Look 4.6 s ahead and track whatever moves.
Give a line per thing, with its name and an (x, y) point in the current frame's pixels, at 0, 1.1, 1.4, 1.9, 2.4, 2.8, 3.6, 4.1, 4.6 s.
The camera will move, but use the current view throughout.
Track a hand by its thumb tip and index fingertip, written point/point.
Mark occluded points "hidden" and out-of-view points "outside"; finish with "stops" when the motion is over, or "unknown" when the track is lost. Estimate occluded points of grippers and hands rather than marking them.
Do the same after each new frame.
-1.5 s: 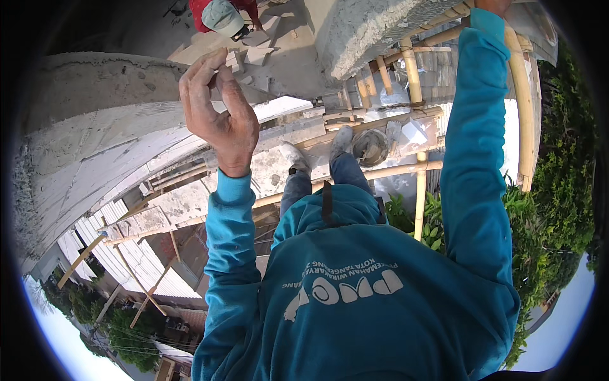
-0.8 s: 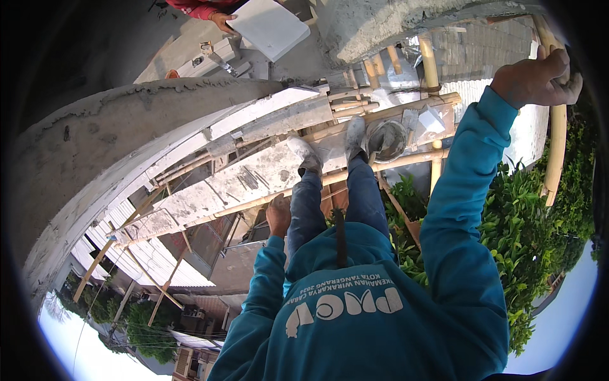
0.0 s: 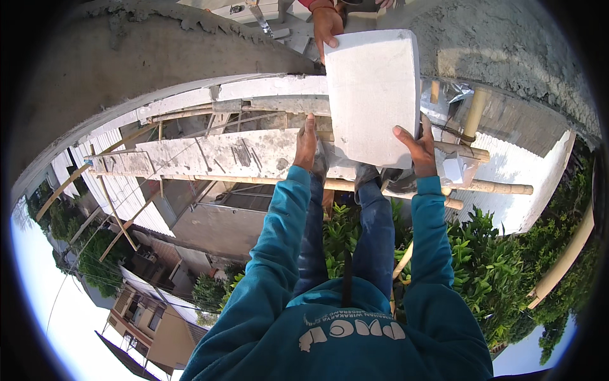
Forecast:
white aerated concrete block: (373, 97) (375, 121) (343, 96) (334, 87) (319, 91) (286, 94) (269, 94) (271, 92) (267, 89)
left hand: (310, 115)/(311, 117) (327, 129)/(320, 118) (330, 159)/(326, 153) (334, 153)/(330, 148) (340, 151)/(335, 144) (332, 147)/(329, 143) (237, 112)/(222, 99) (252, 106)/(239, 89) (247, 97)/(229, 92)
right hand: (396, 130)/(413, 112) (404, 168)/(420, 138) (385, 124)/(387, 94) (373, 108)/(368, 77) (357, 104)/(347, 73) (321, 108)/(307, 77) (317, 88)/(314, 71) (323, 88)/(324, 73) (327, 87)/(329, 73)

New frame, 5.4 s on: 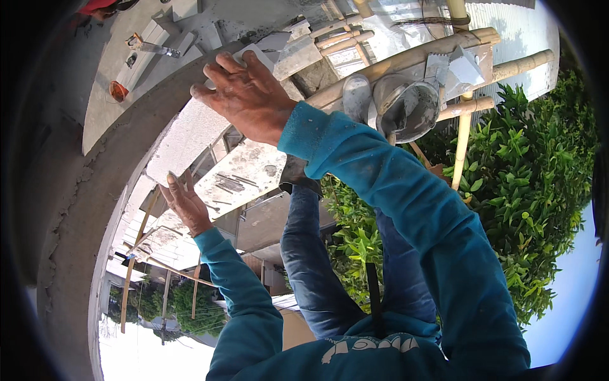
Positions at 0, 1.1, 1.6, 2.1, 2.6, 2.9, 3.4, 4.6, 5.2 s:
white aerated concrete block: (195, 133) (195, 131) (198, 124) (204, 122) (205, 125) (205, 124) (224, 105) (234, 96) (215, 107)
left hand: (170, 180)/(161, 183) (174, 163)/(187, 144) (179, 163)/(180, 157) (180, 165)/(184, 160) (179, 165)/(184, 158) (186, 173)/(194, 164) (178, 141)/(158, 128) (185, 128)/(176, 115) (246, 132)/(186, 113)
right hand: (228, 104)/(198, 89) (263, 110)/(220, 81) (257, 94)/(274, 33) (248, 94)/(265, 54) (245, 94)/(265, 53) (262, 87)/(286, 46) (321, 135)/(320, 139) (259, 61)/(255, 60) (263, 62)/(257, 62)

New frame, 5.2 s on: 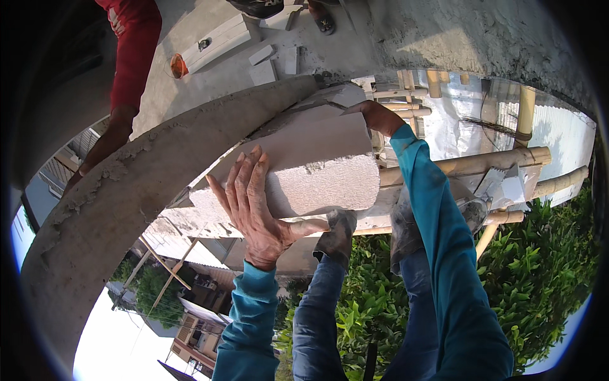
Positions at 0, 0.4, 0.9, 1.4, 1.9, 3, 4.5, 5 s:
white aerated concrete block: (300, 167) (301, 167) (323, 161) (320, 161) (318, 161) (310, 157) (389, 247) (381, 187)
thin metal nail: hidden hidden hidden (386, 147) hidden (396, 245) hidden hidden
left hand: (326, 214)/(267, 159) (304, 207)/(270, 159) (310, 216)/(252, 158) (304, 205)/(246, 158) (300, 199)/(243, 157) (293, 186)/(259, 142) (370, 256)/(349, 224) (401, 216)/(366, 195)
right hand: (347, 123)/(340, 118) (327, 119)/(321, 119) (335, 125)/(323, 119) (392, 144)/(382, 140) (335, 121)/(329, 115) (404, 248)/(396, 242) (379, 285)/(418, 278) (371, 219)/(394, 216)

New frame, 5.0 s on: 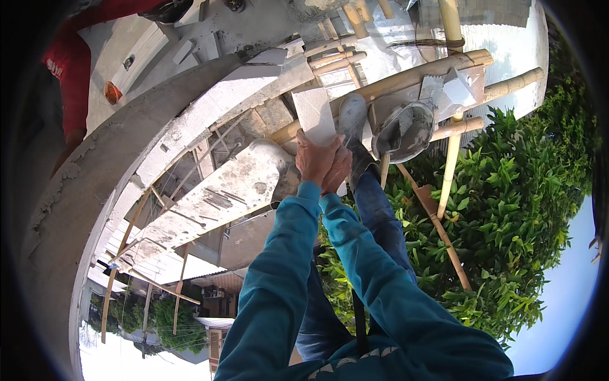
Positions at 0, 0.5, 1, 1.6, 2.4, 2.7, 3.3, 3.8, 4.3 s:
white aerated concrete block: (315, 122) (300, 117) (307, 117) (309, 117) (310, 120) (322, 120) (325, 126) (318, 120) (321, 126)
hand saw with orange handle: hidden hidden hidden outside (350, 116) (376, 135) (356, 149) (337, 145) (335, 152)
thin metal nail: hidden hidden (226, 108) (204, 115) stops
left hand: (341, 140)/(301, 133) (324, 134)/(294, 135) (331, 140)/(299, 136) (334, 138)/(304, 135) (328, 141)/(299, 133) (329, 150)/(303, 129) (333, 158)/(308, 131) (326, 150)/(304, 125) (323, 160)/(299, 123)
right hand: (314, 154)/(336, 144) (303, 157)/(321, 138) (241, 137)/(232, 117) (285, 10)/(282, 7) (377, 132)/(361, 115) (390, 175)/(389, 141) (367, 205)/(381, 183) (344, 188)/(354, 168) (342, 199)/(350, 178)

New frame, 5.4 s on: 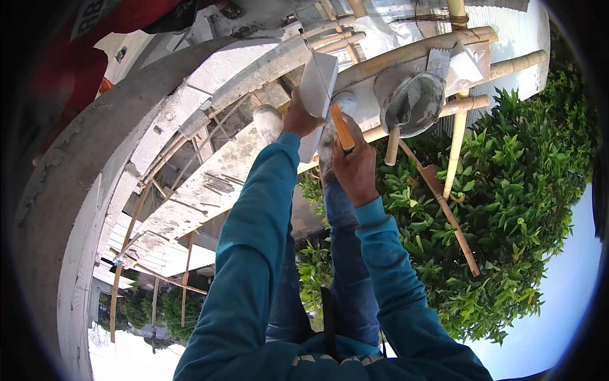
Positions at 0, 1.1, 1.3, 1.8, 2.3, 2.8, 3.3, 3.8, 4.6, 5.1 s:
white aerated concrete block: (318, 88) (336, 98) (326, 104) (325, 125) (344, 156) (353, 166) (338, 162) (332, 166) (329, 159) (327, 157)
hand saw with orange handle: (330, 98) (412, 137) (449, 159) (408, 236) (370, 252) (348, 246) (330, 223) (332, 215) (325, 226) (332, 205)
left hand: (323, 122)/(298, 86) (333, 144)/(310, 99) (320, 148)/(299, 103) (306, 162)/(303, 116) (316, 184)/(326, 143) (324, 179)/(344, 153) (308, 173)/(329, 153) (309, 173)/(328, 155) (326, 159)/(323, 143) (322, 157)/(321, 142)
right hand: (336, 140)/(345, 113) (405, 213)/(418, 211) (434, 216)/(432, 220) (398, 268)/(392, 269) (360, 278)/(352, 283) (335, 269)/(327, 267) (308, 248)/(311, 252) (307, 238)/(311, 239) (307, 255)/(312, 248) (306, 236)/(312, 229)

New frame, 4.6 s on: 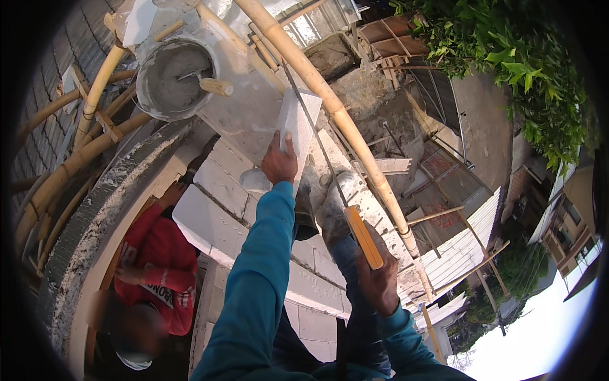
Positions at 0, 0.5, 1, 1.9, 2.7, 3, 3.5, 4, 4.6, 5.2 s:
white aerated concrete block: (298, 124) (298, 124) (298, 121) (297, 120) (304, 121) (300, 119) (306, 120) (305, 124) (255, 104) (253, 103)
hand saw with orange handle: (338, 186) (322, 156) (312, 135) (317, 146) (345, 202) (315, 135) (328, 145) (328, 150) (281, 118) (279, 122)
left hand: (288, 135)/(277, 133) (289, 137)/(278, 133) (290, 137)/(278, 133) (289, 137)/(279, 132) (298, 137)/(285, 132) (296, 138)/(284, 131) (304, 135)/(290, 127) (318, 159)/(286, 136) (274, 127)/(238, 114) (274, 122)/(236, 106)
right hand: (355, 241)/(362, 219) (339, 220)/(344, 199) (335, 196)/(344, 182) (336, 209)/(341, 192) (359, 255)/(362, 239) (337, 183)/(341, 173) (349, 190)/(351, 180) (345, 193)/(347, 187) (299, 165)/(302, 144) (297, 163)/(297, 147)

